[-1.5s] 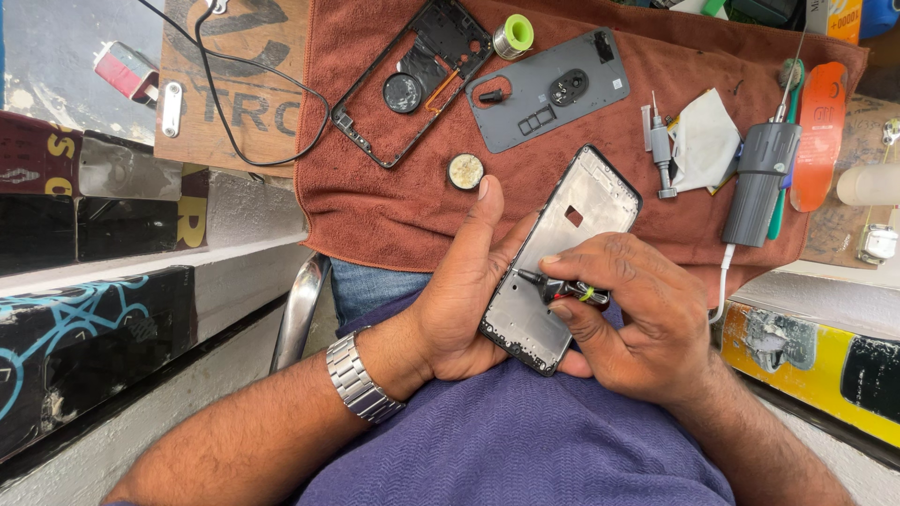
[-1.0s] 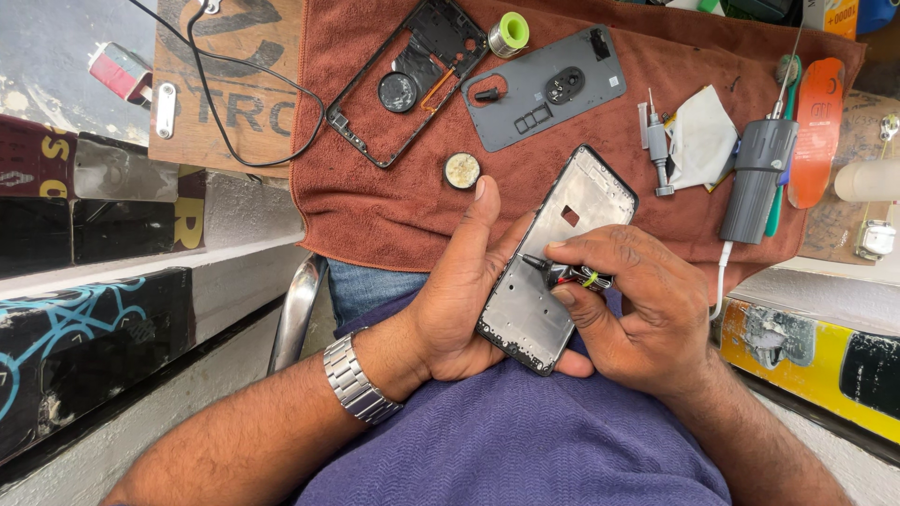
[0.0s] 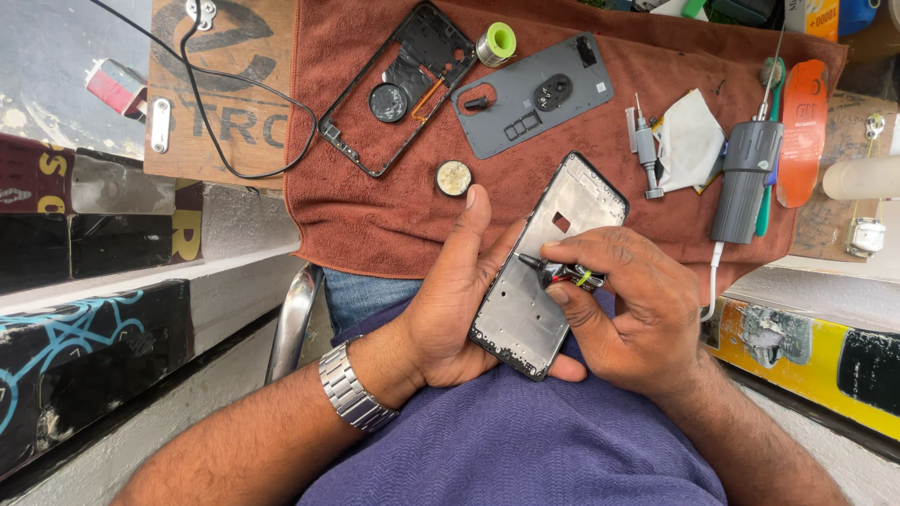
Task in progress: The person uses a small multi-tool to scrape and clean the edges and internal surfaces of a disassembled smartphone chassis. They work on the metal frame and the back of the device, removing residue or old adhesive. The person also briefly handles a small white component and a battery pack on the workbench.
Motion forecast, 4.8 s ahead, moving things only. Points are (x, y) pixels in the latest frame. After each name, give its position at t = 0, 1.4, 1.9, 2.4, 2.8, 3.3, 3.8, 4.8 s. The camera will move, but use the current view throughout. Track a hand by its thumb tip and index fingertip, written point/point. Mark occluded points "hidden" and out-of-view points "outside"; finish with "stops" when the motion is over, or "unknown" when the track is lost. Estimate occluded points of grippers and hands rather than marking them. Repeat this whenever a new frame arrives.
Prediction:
silver metal phone chassis: (550, 266) (612, 145) (708, 142) (649, 155) (663, 162) (661, 175) (682, 171) (666, 216)
small black nozzle tube with green band: (565, 273) (723, 203) (711, 191) (742, 194) (737, 197) (758, 200) (762, 206) (722, 187)
left hand: (465, 187)/(586, 224) (539, 86)/(671, 58) (695, 207)/(725, 57) (638, 239)/(688, 150) (655, 230)/(722, 162) (651, 256)/(714, 166) (664, 276)/(717, 83) (636, 276)/(708, 157)
right hand: (546, 288)/(552, 249) (717, 211)/(725, 169) (721, 203)/(698, 179) (747, 195)/(742, 168) (738, 199)/(736, 173) (769, 203)/(767, 175) (786, 204)/(791, 173) (747, 180)/(728, 159)

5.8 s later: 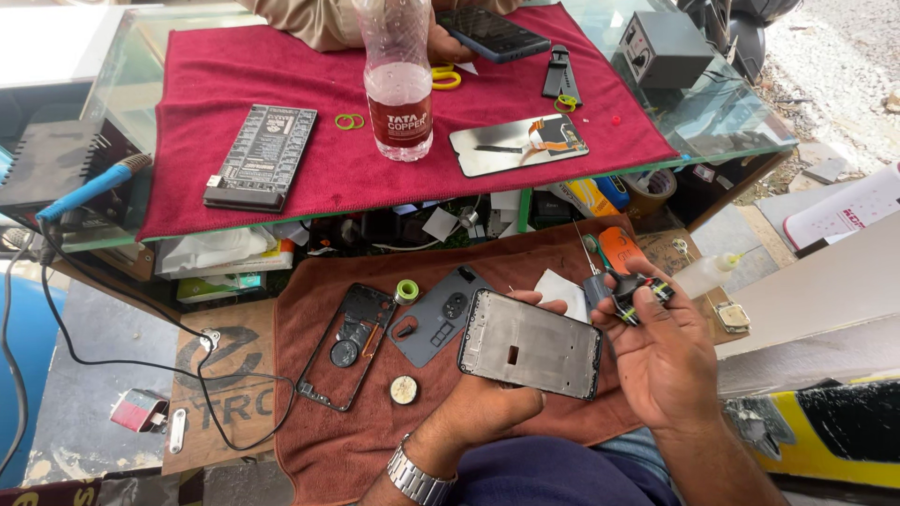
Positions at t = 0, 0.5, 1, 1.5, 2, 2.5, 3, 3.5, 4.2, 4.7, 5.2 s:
silver metal phone chassis: (530, 344) (526, 341) (534, 350) (536, 364) (535, 363) (537, 366) (535, 358) stops
small black nozzle tube with green band: (638, 294) (597, 317) (687, 244) (689, 243) (605, 304) (605, 305) (589, 316) (556, 325) (539, 318) stops
left hand: (529, 397)/(537, 298) (529, 392)/(533, 294) (535, 403)/(541, 309) (536, 413)/(548, 322) (536, 413)/(546, 318) (539, 417)/(548, 319) (541, 408)/(551, 319) (534, 411)/(542, 320) (542, 413)/(552, 352) stops
right hand: (649, 293)/(635, 265) (591, 334)/(586, 291) (701, 245)/(685, 221) (684, 256)/(688, 222) (607, 316)/(597, 282) (610, 316)/(597, 280) (594, 325)/(571, 297) (543, 339)/(539, 306) (524, 333)/(530, 300) stops

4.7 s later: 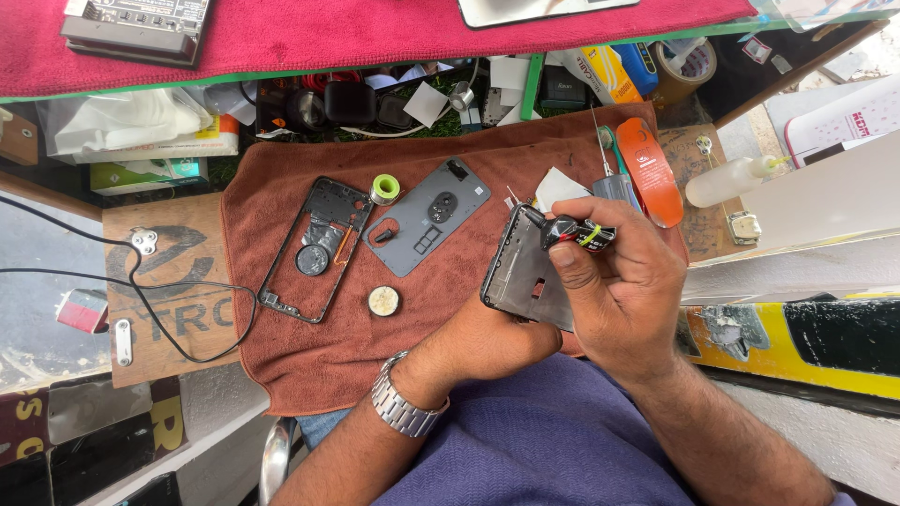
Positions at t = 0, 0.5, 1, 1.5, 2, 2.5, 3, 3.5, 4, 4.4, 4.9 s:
left hand: (555, 337)/(570, 266) (557, 337)/(571, 267) (545, 333)/(561, 306) (553, 334)/(563, 293) (552, 336)/(561, 304) (553, 336)/(565, 300) (550, 338)/(566, 297) (552, 335)/(573, 289) (549, 335)/(571, 297) (568, 337)/(578, 298) (561, 337)/(577, 302)
right hand: (557, 251)/(562, 211) (555, 248)/(562, 211) (555, 250)/(560, 217) (556, 251)/(562, 217) (557, 254)/(563, 217) (557, 252)/(564, 218) (556, 252)/(560, 220) (557, 252)/(561, 220) (556, 256)/(560, 224) (564, 249)/(566, 232) (574, 258)/(573, 221)

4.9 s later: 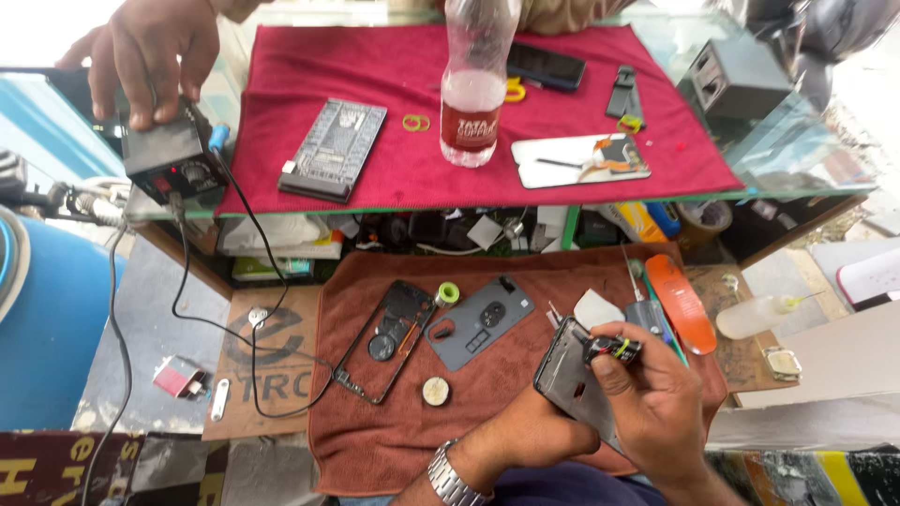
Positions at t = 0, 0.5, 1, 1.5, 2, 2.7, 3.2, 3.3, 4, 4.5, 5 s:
silver metal phone chassis: (585, 388) (595, 392) (600, 401) (583, 391) (568, 381) stops
small black nozzle tube with green band: (609, 347) (676, 325) (784, 297) (611, 348) (598, 354) (564, 389) stops
left hand: (589, 437)/(604, 406) (593, 441)/(613, 352) (597, 449)/(616, 356) (586, 444)/(595, 411) (578, 438)/(590, 380) (593, 452)/(598, 417) (598, 451)/(599, 420) (600, 454)/(599, 423) (598, 452)/(594, 427) stops
right hand: (597, 361)/(596, 331) (667, 333)/(664, 315) (786, 301)/(781, 281) (607, 364)/(596, 329) (588, 370)/(584, 338) (554, 409)/(551, 377) stops

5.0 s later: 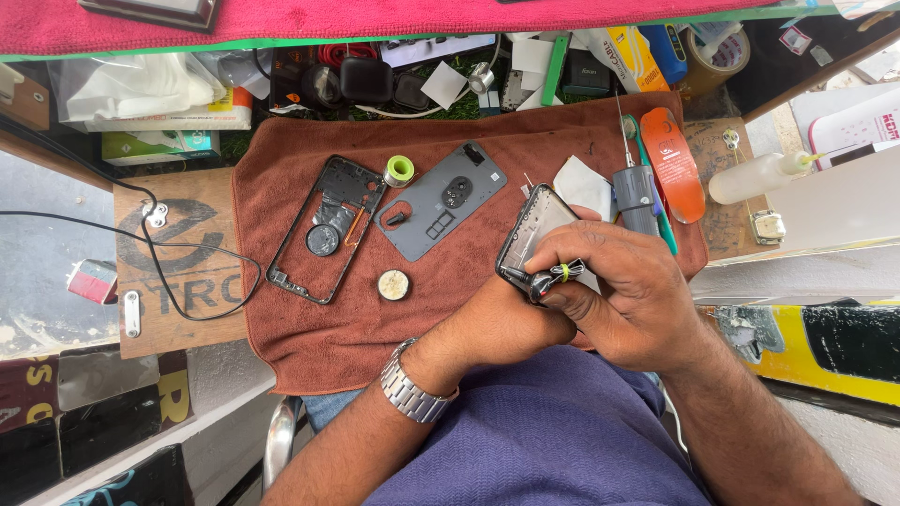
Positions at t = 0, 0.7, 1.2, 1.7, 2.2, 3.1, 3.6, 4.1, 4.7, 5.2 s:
small black nozzle tube with green band: (553, 277) (553, 275) (553, 277) (553, 271) (556, 269) (570, 248) (597, 215) (595, 216) (594, 218) (591, 224)
left hand: (587, 336)/(582, 314) (583, 333)/(583, 307) (584, 332)/(584, 309) (587, 333)/(585, 302) (587, 332)/(585, 303) (581, 328)/(590, 285) (571, 326)/(592, 274) (578, 329)/(590, 267) (578, 330)/(591, 273) (568, 330)/(586, 290)
right hand: (539, 300)/(537, 263) (538, 297)/(540, 261) (536, 297)/(537, 262) (538, 293)/(539, 258) (540, 289)/(543, 256) (548, 265)/(556, 234) (579, 229)/(586, 200) (573, 228)/(579, 200) (574, 231)/(579, 203) (572, 237)/(575, 210)

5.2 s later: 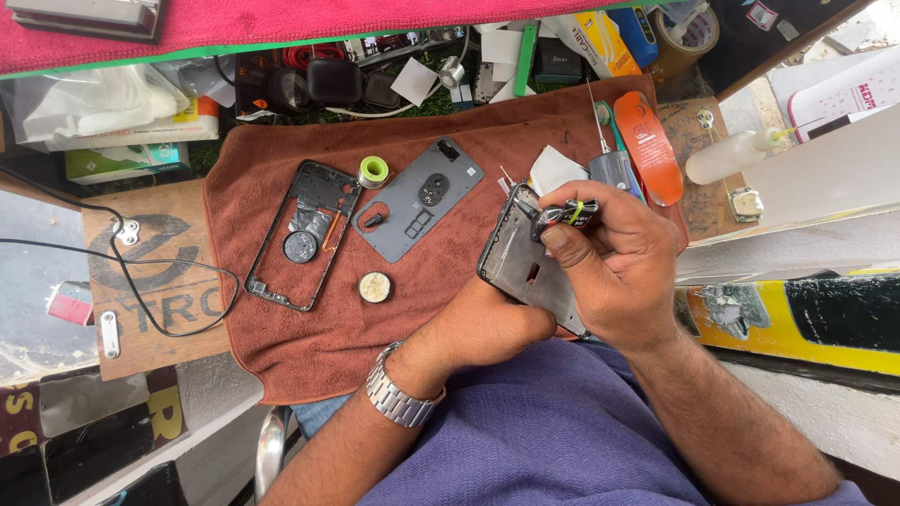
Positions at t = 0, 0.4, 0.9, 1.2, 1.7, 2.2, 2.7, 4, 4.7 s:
small black nozzle tube with green band: (562, 215) (557, 211) (555, 209) (562, 204) (561, 214) (551, 212) (553, 211) (534, 238) (566, 250)
left hand: (550, 322)/(565, 281) (546, 320)/(564, 278) (542, 318)/(559, 271) (545, 321)/(561, 271) (551, 308)/(558, 296) (552, 313)/(563, 274) (541, 315)/(556, 280) (535, 312)/(546, 292) (546, 317)/(564, 249)
right hand: (544, 229)/(546, 202) (541, 228)/(543, 201) (535, 224)/(538, 199) (542, 217)/(544, 196) (546, 229)/(544, 203) (535, 229)/(535, 203) (535, 230)/(535, 201) (516, 258)/(519, 226) (543, 267)/(542, 232)

